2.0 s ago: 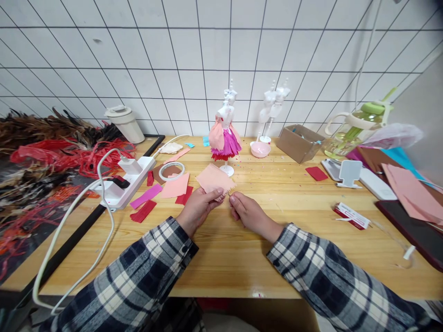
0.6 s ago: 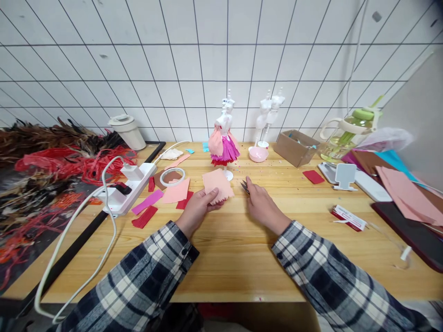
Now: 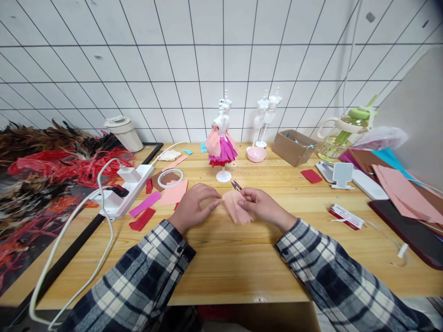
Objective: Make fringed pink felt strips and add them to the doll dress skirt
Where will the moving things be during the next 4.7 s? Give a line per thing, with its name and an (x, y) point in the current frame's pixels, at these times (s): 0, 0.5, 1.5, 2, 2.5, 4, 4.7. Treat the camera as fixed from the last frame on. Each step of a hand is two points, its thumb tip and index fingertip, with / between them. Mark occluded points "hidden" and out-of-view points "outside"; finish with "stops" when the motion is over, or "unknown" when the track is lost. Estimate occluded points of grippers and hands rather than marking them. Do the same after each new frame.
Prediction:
fringed pink felt piece: (237, 207) (239, 228) (228, 200) (228, 201) (228, 202) (228, 211) (227, 212)
left hand: (222, 206)/(226, 201) (203, 189)/(205, 180) (226, 216)/(226, 218) (226, 215)/(226, 216) (223, 214)/(225, 218) (223, 213)/(222, 215) (223, 211)/(222, 214)
right hand: (236, 201)/(239, 202) (237, 222)/(233, 221) (230, 214)/(229, 215) (232, 214)/(231, 216) (234, 212)/(233, 216) stops

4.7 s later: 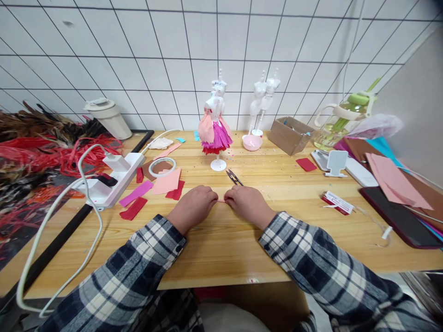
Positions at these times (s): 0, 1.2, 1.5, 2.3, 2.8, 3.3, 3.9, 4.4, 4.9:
fringed pink felt piece: (221, 200) (220, 183) (218, 181) (212, 210) (212, 203) (214, 206) (216, 214) (216, 221) (217, 222)
left hand: (216, 200)/(215, 203) (222, 188)/(223, 184) (217, 184)/(220, 180) (222, 196)/(222, 199) (216, 188)/(216, 189) (219, 190)/(218, 192) (225, 196)/(222, 200) (224, 203)/(225, 205) (226, 203)/(227, 208)
right hand: (228, 199)/(227, 202) (222, 187)/(221, 189) (221, 187)/(220, 186) (220, 192)/(223, 194) (262, 185)/(267, 190) (268, 196)/(273, 198) (226, 207)/(230, 209) (223, 208)/(226, 212) (226, 205)/(228, 210)

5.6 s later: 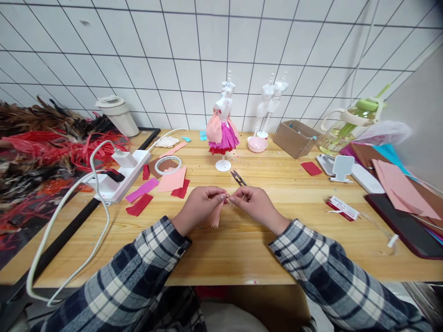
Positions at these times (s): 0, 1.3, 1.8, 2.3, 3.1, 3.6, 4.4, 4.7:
fringed pink felt piece: (217, 213) (215, 225) (218, 214) (216, 222) (218, 218) (217, 213) (223, 209) (221, 212)
left hand: (227, 196)/(230, 201) (226, 206)/(222, 211) (228, 197)/(228, 199) (229, 203)/(228, 206) (232, 206)/(231, 214) (230, 203)/(232, 204) (231, 202)/(232, 208) (232, 203)/(231, 205)
right hand: (230, 199)/(233, 203) (232, 204)/(233, 205) (232, 198)/(229, 191) (231, 203)/(224, 193) (229, 205)/(229, 202) (231, 201)/(234, 201) (232, 209)/(232, 206) (233, 204)/(230, 190)

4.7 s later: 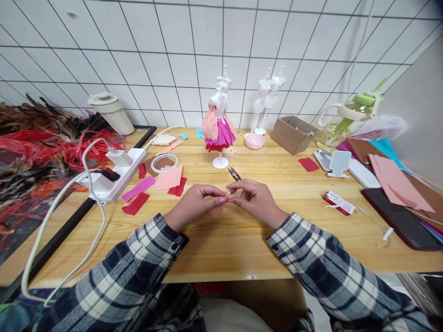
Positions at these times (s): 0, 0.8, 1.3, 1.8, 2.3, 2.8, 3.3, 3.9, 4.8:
fringed pink felt piece: (217, 209) (218, 210) (227, 206) (229, 203) (227, 203) (222, 204) (225, 205) (228, 206) (230, 193)
left hand: (228, 200)/(228, 202) (227, 197)/(229, 204) (229, 199)/(227, 197) (229, 199)/(228, 196) (222, 188)/(220, 188) (221, 188)/(220, 189) (225, 191)/(222, 195) (229, 198)/(229, 198) (231, 206)/(229, 202)
right hand: (229, 201)/(226, 187) (229, 200)/(227, 195) (227, 197)/(228, 183) (230, 192)/(232, 193) (231, 191)/(228, 191) (230, 193)/(227, 187) (230, 191)/(230, 193) (231, 191)/(234, 191) (239, 182)/(236, 181)

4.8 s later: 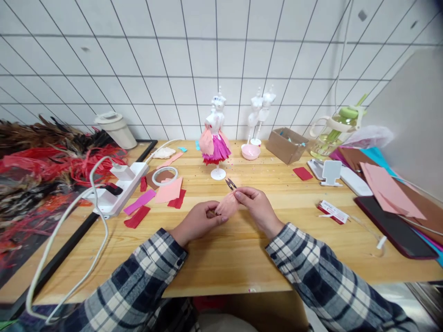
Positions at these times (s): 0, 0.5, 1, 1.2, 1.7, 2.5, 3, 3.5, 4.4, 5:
fringed pink felt piece: (227, 205) (242, 193) (239, 141) (218, 142) (216, 151) (217, 152) (219, 150) (223, 155) (219, 146) (222, 154)
doll mannequin with layered skirt: (215, 143) (213, 144) (217, 157) (219, 164) (220, 165) (220, 165) (222, 164) (225, 164) (221, 163) (220, 155)
left hand: (227, 217)/(226, 213) (217, 171)/(211, 166) unknown
right hand: (235, 194)/(233, 193) (243, 191)/(240, 192) (244, 137)/(241, 139) (228, 137)/(226, 138) (225, 141)/(227, 141) (225, 143)/(228, 146) (232, 141)/(227, 139) (233, 137)/(245, 116) (228, 142)/(224, 138) (237, 160)/(232, 154)

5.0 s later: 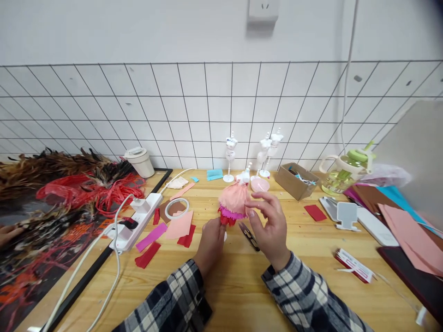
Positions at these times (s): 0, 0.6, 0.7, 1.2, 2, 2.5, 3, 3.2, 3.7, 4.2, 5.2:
fringed pink felt piece: (235, 197) (221, 195) (221, 193) (221, 188) (224, 179) (226, 185) (227, 185) (228, 187) (228, 187) (225, 191) (222, 186)
doll mannequin with layered skirt: (234, 200) (219, 196) (218, 196) (219, 193) (224, 180) (226, 184) (226, 185) (227, 186) (227, 186) (224, 189) (221, 186)
plain pink felt rectangle: (178, 226) (178, 226) (178, 226) (178, 226) (178, 226) (178, 226) (178, 226) (178, 226) (180, 223) (179, 216) (159, 218)
left hand: (224, 222)/(227, 228) (226, 220)/(227, 224) (226, 221)/(226, 224) (226, 222)/(228, 226) (226, 204)/(226, 206) (227, 203)/(225, 205) (223, 211)/(221, 203) (214, 224)/(216, 216) (182, 235)/(183, 230) (177, 225)/(178, 223) (155, 226)/(149, 225)
right hand: (252, 212)/(246, 206) (228, 269)/(221, 264) (227, 269)/(221, 264) (227, 268)/(223, 262) (227, 266)/(226, 264) (229, 269)/(227, 268) (230, 271)/(228, 270) (231, 273)/(227, 271) (222, 223)/(219, 213) (215, 220)/(215, 210) (209, 250)/(202, 233)

